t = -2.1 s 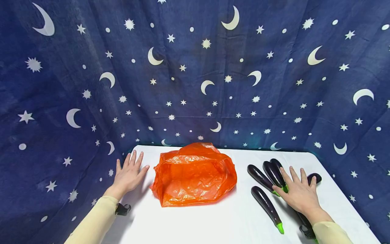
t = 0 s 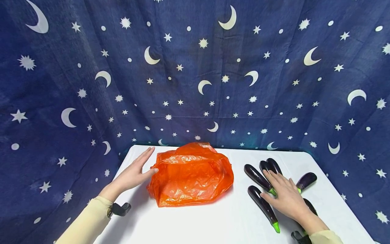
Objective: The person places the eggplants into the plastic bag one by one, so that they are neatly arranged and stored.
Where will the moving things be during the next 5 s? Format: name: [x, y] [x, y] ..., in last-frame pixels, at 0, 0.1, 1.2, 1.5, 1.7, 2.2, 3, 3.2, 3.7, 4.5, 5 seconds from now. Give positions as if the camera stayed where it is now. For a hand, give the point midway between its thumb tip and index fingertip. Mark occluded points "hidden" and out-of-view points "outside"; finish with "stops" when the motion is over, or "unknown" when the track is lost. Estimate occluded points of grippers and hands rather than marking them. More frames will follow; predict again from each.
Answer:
purple eggplant with green stem: [264, 207] [264, 207] [264, 207] [264, 207] [264, 207] [264, 207] [263, 207] [263, 207] [261, 204] [213, 187] [185, 174]
left hand: [156, 159] [157, 160] [163, 162] [165, 161] [164, 161] [165, 159] [168, 160] [169, 160] [170, 159] [172, 156] [174, 160]
right hand: [264, 183] [263, 185] [263, 201] [264, 203] [265, 203] [268, 202] [266, 203] [266, 203] [263, 200] [216, 184] [187, 173]

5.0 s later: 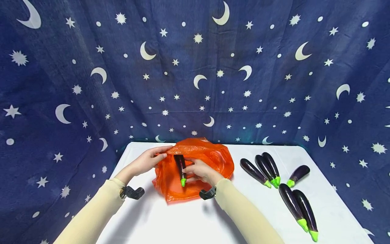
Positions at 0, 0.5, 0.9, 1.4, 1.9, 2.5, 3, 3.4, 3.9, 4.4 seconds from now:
purple eggplant with green stem: [181, 167] [173, 166] [171, 165] [168, 169] stops
right hand: [184, 166] [172, 164] [167, 165] [167, 166] [175, 164] [187, 172] [213, 177] [244, 172] [281, 171] [308, 185]

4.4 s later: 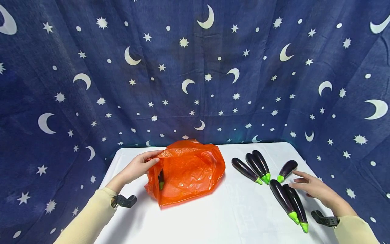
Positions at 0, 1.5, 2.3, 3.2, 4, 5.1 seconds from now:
purple eggplant with green stem: [297, 206] [297, 206] [298, 208] [297, 207] [293, 189] [201, 177]
right hand: [295, 179] [301, 199] [300, 199] [300, 199] [296, 184] [203, 172]

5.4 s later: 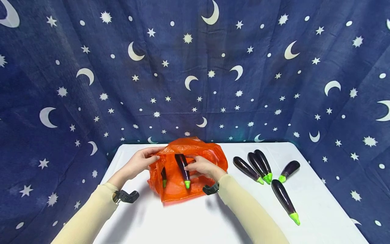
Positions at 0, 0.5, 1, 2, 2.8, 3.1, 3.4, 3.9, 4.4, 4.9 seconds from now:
purple eggplant with green stem: [183, 169] [172, 166] [170, 166] stops
right hand: [185, 164] [174, 163] [170, 162] [173, 164] [194, 171] [215, 174] [247, 172] [278, 177] [289, 186] [290, 192]

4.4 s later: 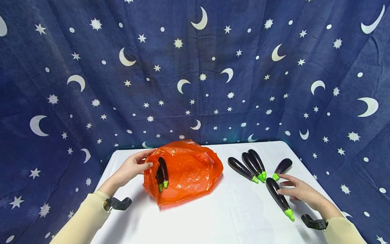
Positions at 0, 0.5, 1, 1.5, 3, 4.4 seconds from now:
right hand: [282, 184] [284, 190] [283, 192] stops

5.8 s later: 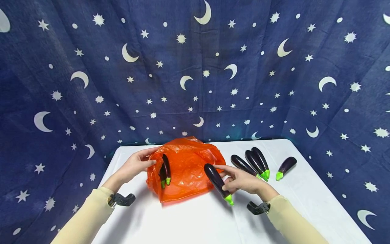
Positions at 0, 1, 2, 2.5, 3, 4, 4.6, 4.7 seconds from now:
purple eggplant with green stem: [218, 182] [177, 165] [174, 163] stops
right hand: [220, 178] [178, 162] [174, 164] [173, 163] [177, 162] [204, 177] [249, 168] [254, 167]

